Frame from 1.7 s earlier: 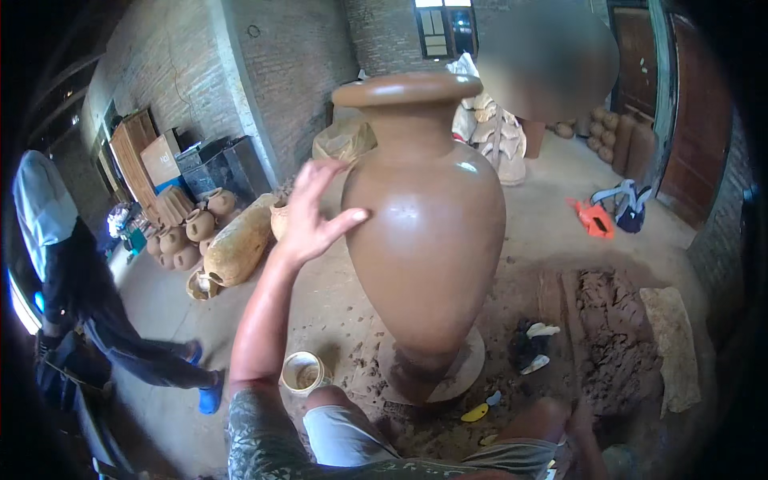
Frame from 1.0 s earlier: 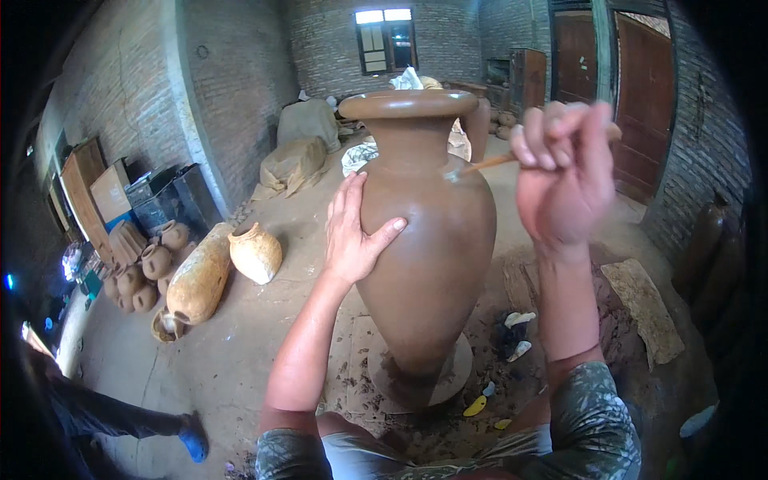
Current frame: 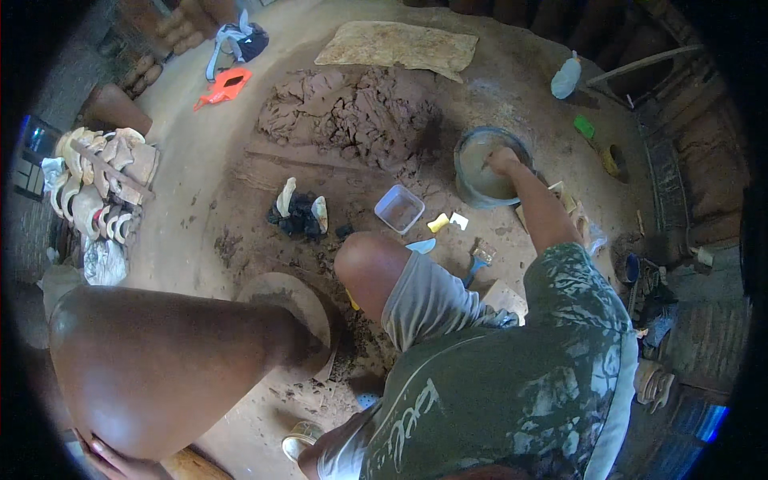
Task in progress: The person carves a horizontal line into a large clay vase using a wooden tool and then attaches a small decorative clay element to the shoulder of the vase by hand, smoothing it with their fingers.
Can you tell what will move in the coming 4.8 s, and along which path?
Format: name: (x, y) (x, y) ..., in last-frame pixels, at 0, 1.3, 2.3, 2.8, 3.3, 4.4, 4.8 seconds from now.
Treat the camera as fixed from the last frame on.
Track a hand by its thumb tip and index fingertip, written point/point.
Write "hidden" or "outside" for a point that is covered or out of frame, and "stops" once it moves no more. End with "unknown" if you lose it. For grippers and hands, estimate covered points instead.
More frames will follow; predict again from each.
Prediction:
large brown clay vase: (162, 366) (136, 413) stops
left hand: (92, 440)/(74, 428) (118, 432)/(79, 417) (104, 399)/(79, 422) (126, 416)/(86, 436) (128, 401)/(88, 427) (125, 394)/(87, 419) (128, 393)/(86, 414)

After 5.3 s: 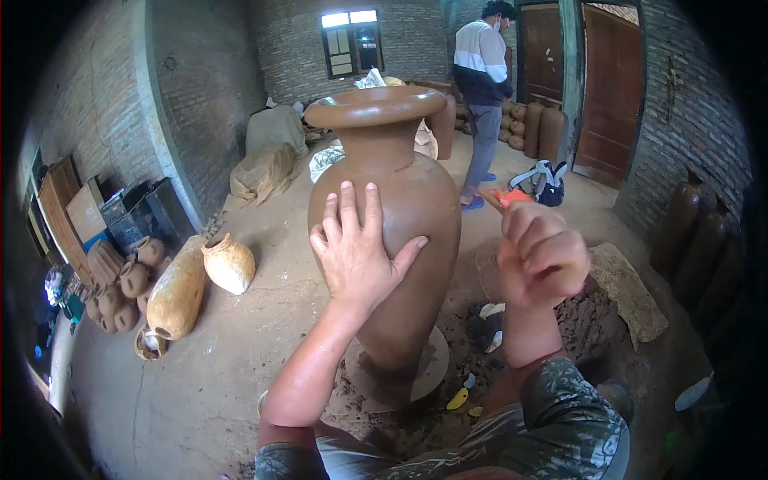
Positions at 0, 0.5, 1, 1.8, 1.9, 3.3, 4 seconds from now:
pointed wooden carving tool: (510, 214) hidden hidden (460, 154) (460, 152) (442, 155) (448, 155)
left hand: (417, 240)/(368, 186) (420, 237)/(371, 184) (419, 247)/(375, 184) (390, 236)/(341, 178) (392, 236)/(342, 178) (374, 230)/(333, 171) (389, 230)/(341, 174)
right hand: (574, 282)/(529, 261) (440, 173)/(430, 162) (466, 192)/(465, 196) (523, 108)/(497, 152) (519, 107)/(495, 151) (490, 112)/(472, 155) (499, 120)/(479, 162)

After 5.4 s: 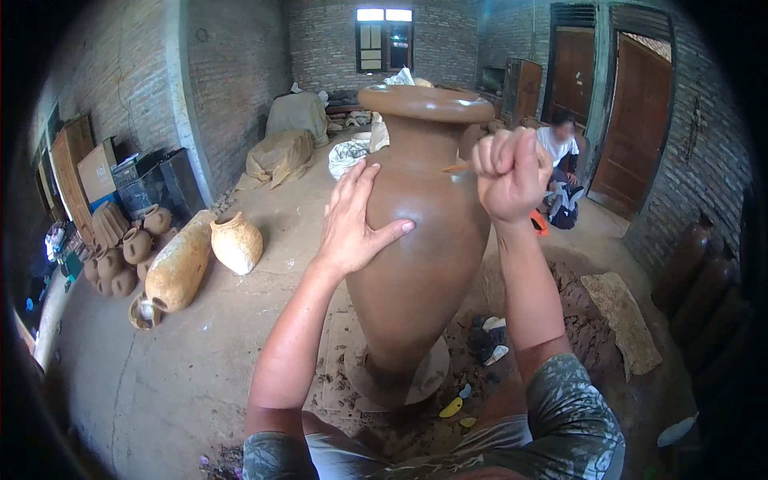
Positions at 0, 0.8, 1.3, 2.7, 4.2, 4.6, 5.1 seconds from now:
pointed wooden carving tool: (482, 164) (500, 160) (481, 161) (469, 160) (461, 158) stops
right hand: (536, 133)/(511, 169) (541, 136)/(518, 170) (532, 134)/(507, 170) (524, 124)/(498, 165) (503, 125)/(478, 162) (494, 122)/(474, 162) (491, 124)/(472, 162)

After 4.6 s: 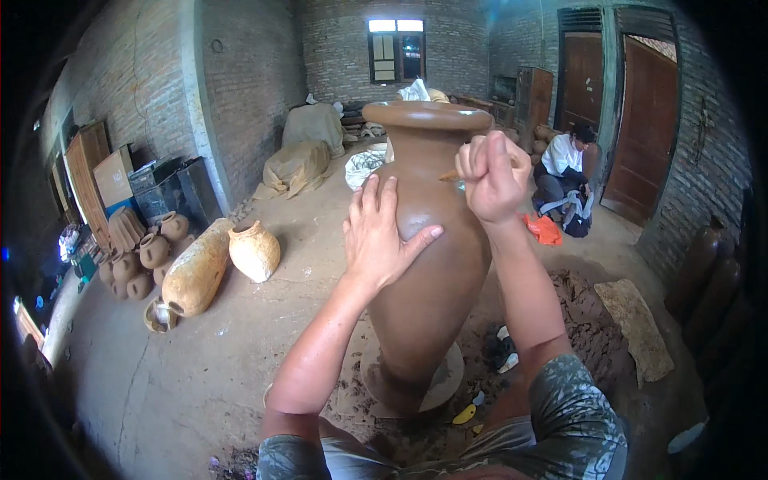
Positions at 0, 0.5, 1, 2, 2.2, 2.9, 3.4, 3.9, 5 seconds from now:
pointed wooden carving tool: (473, 172) (471, 173) (478, 175) (501, 180) (485, 181) (479, 177) stops
left hand: (432, 232)/(387, 181) (434, 245)/(385, 186) (428, 249)/(394, 187) (410, 237)/(381, 175) (409, 237)/(375, 180) (424, 234)/(383, 181) (408, 239)/(369, 180) stops
right hand: (506, 136)/(488, 174) (503, 138)/(486, 174) (506, 139)/(488, 175) (531, 145)/(508, 164) (526, 149)/(507, 186) (530, 153)/(504, 188) (526, 144)/(502, 183) (528, 157)/(502, 194) (515, 149)/(493, 187)

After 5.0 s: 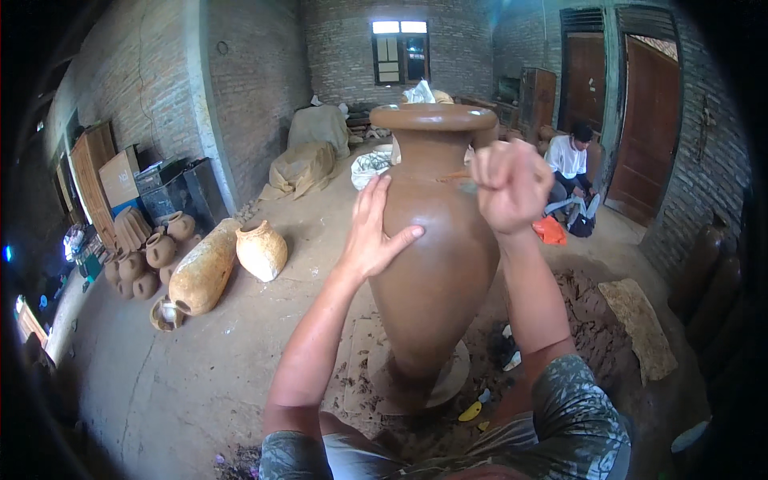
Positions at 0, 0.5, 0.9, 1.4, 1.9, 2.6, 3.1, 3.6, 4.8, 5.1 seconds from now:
pointed wooden carving tool: (484, 173) (483, 176) (484, 177) (478, 179) (482, 181) (506, 247) (543, 182) (523, 172) (518, 186) (519, 178)
left hand: (424, 233)/(386, 180) (434, 235)/(391, 183) (445, 238)/(395, 186) (453, 245)/(405, 189) (454, 254)/(418, 195) (461, 261)/(457, 226) (424, 256)/(389, 183) (430, 271)/(375, 197) (539, 340)/(529, 272) (444, 289)/(426, 214)
right hand: (517, 146)/(498, 181) (508, 141)/(491, 177) (520, 149)/(499, 186) (515, 142)/(496, 180) (527, 149)/(502, 185) (595, 274)/(534, 279) (529, 175)/(512, 181) (504, 163)/(498, 176) (494, 176)/(492, 183) (500, 170)/(496, 178)

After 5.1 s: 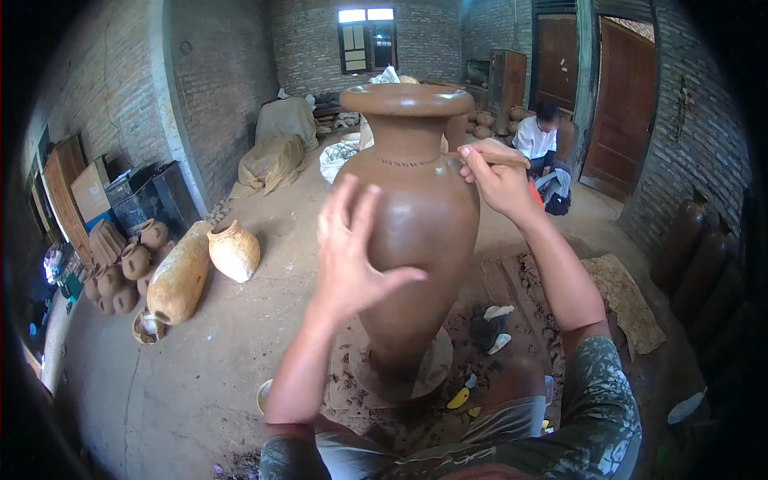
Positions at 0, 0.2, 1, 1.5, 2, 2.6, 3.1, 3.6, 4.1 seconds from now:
large brown clay vase: (406, 238) (405, 239) (401, 244) (395, 247) (399, 251) (397, 250) (402, 247) (404, 250) (407, 252)
pointed wooden carving tool: (487, 157) (484, 159) (477, 161) (465, 154) (465, 154) (468, 157) (473, 157) stops
left hand: (413, 279)/(387, 202) (400, 277)/(357, 189) (478, 291)/(450, 224) (387, 265)/(339, 191) (440, 266)/(374, 204) (506, 327)/(477, 256) (410, 269)/(361, 188) (453, 262)/(405, 197) (499, 307)/(488, 259)
right hand: (465, 150)/(462, 158) (463, 151)/(461, 160) (453, 152)/(452, 165) (443, 150)/(444, 162) (441, 152)/(443, 164) (445, 155)/(446, 163) (450, 152)/(450, 162) stops

